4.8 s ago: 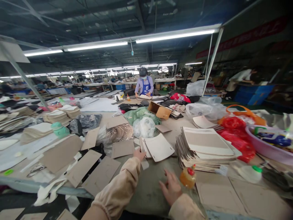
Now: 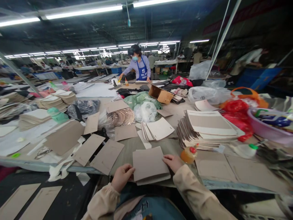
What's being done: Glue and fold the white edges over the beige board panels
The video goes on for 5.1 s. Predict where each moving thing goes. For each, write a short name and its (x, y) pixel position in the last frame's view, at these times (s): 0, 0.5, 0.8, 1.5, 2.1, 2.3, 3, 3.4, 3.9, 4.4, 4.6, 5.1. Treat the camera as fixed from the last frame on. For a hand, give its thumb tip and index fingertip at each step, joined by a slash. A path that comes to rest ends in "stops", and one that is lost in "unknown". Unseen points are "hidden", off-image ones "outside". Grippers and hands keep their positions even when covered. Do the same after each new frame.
left hand: (136, 168)/(133, 172) (137, 167)/(136, 171) (137, 166)/(136, 170) (138, 166)/(136, 170) (138, 166)/(137, 170) (138, 166)/(137, 170) (138, 167)/(136, 170) (137, 167)/(136, 170) (137, 167)/(136, 170) (138, 166)/(136, 169) (138, 167)/(136, 168) (140, 172)/(146, 163)

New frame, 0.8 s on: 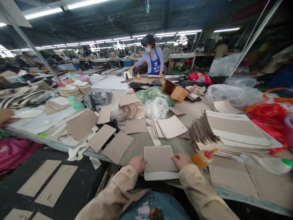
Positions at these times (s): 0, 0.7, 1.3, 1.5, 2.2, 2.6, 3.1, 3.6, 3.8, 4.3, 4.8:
left hand: (146, 161)/(144, 164) (146, 161)/(144, 164) (147, 161)/(144, 164) (146, 161)/(144, 164) (146, 162)/(144, 164) (145, 161)/(144, 164) (145, 161)/(144, 163) (146, 161)/(144, 163) (146, 161)/(144, 162) (148, 167)/(155, 159) (149, 166)/(154, 158)
right hand: (173, 157)/(174, 159) (173, 157)/(175, 158) (172, 157)/(175, 159) (172, 157)/(175, 158) (172, 157)/(174, 159) (172, 157)/(174, 158) (172, 157)/(174, 158) (171, 157)/(175, 158) (171, 157)/(174, 157) (171, 157)/(173, 158) (146, 161)/(147, 150)

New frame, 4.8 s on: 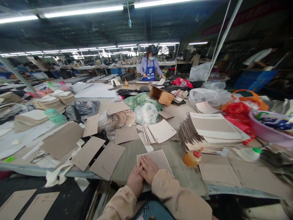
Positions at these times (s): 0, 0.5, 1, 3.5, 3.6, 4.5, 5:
amber glue bottle with red nozzle: (192, 159) (192, 159) (192, 159) hidden (182, 159) (153, 157) (159, 154)
left hand: (143, 175)/(148, 165) (139, 176)/(147, 166) (163, 173)/(157, 159) (142, 178)/(145, 175) stops
right hand: (140, 170)/(140, 158) (158, 164)/(161, 151) (158, 162)/(160, 151) unknown

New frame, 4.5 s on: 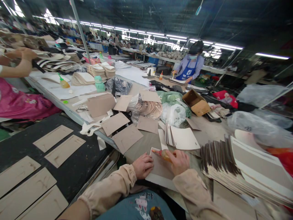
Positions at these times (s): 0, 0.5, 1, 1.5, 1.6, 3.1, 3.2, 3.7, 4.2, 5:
amber glue bottle with red nozzle: (170, 158) (178, 159) (195, 168) (201, 171) (205, 170) (196, 175) (196, 175) (197, 174) (200, 175) (200, 175)
narrow white strip: (163, 139) (163, 139) (163, 139) (163, 139) (163, 139) (164, 141) (165, 142) (163, 136) (151, 134) (163, 184)
left hand: (152, 169)/(155, 167) (152, 169)/(154, 167) (152, 168)/(154, 168) (152, 168)/(155, 168) (152, 168)/(154, 167) (167, 145)/(164, 139) (167, 144)/(164, 140) (163, 138)/(162, 137) (154, 135)/(151, 138) (159, 186)/(157, 180)
right hand: (172, 156)/(167, 151) (180, 158)/(175, 154) (200, 170)/(193, 163) (206, 175)/(202, 166) (202, 173)/(208, 168) (192, 173)/(199, 172) (192, 173)/(199, 172) (192, 174)/(199, 172) (201, 191)/(222, 190) (168, 181)/(169, 167)

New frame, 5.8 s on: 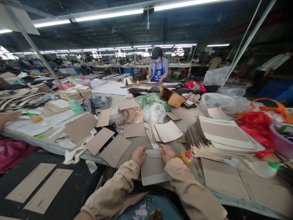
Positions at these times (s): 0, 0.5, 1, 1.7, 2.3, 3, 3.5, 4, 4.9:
left hand: (145, 154)/(147, 148) (145, 155)/(147, 147) (144, 156)/(146, 148) (144, 165)/(146, 159) stops
right hand: (163, 153)/(160, 145) (164, 151)/(161, 143) (163, 149)/(161, 142) (158, 164)/(158, 154) stops

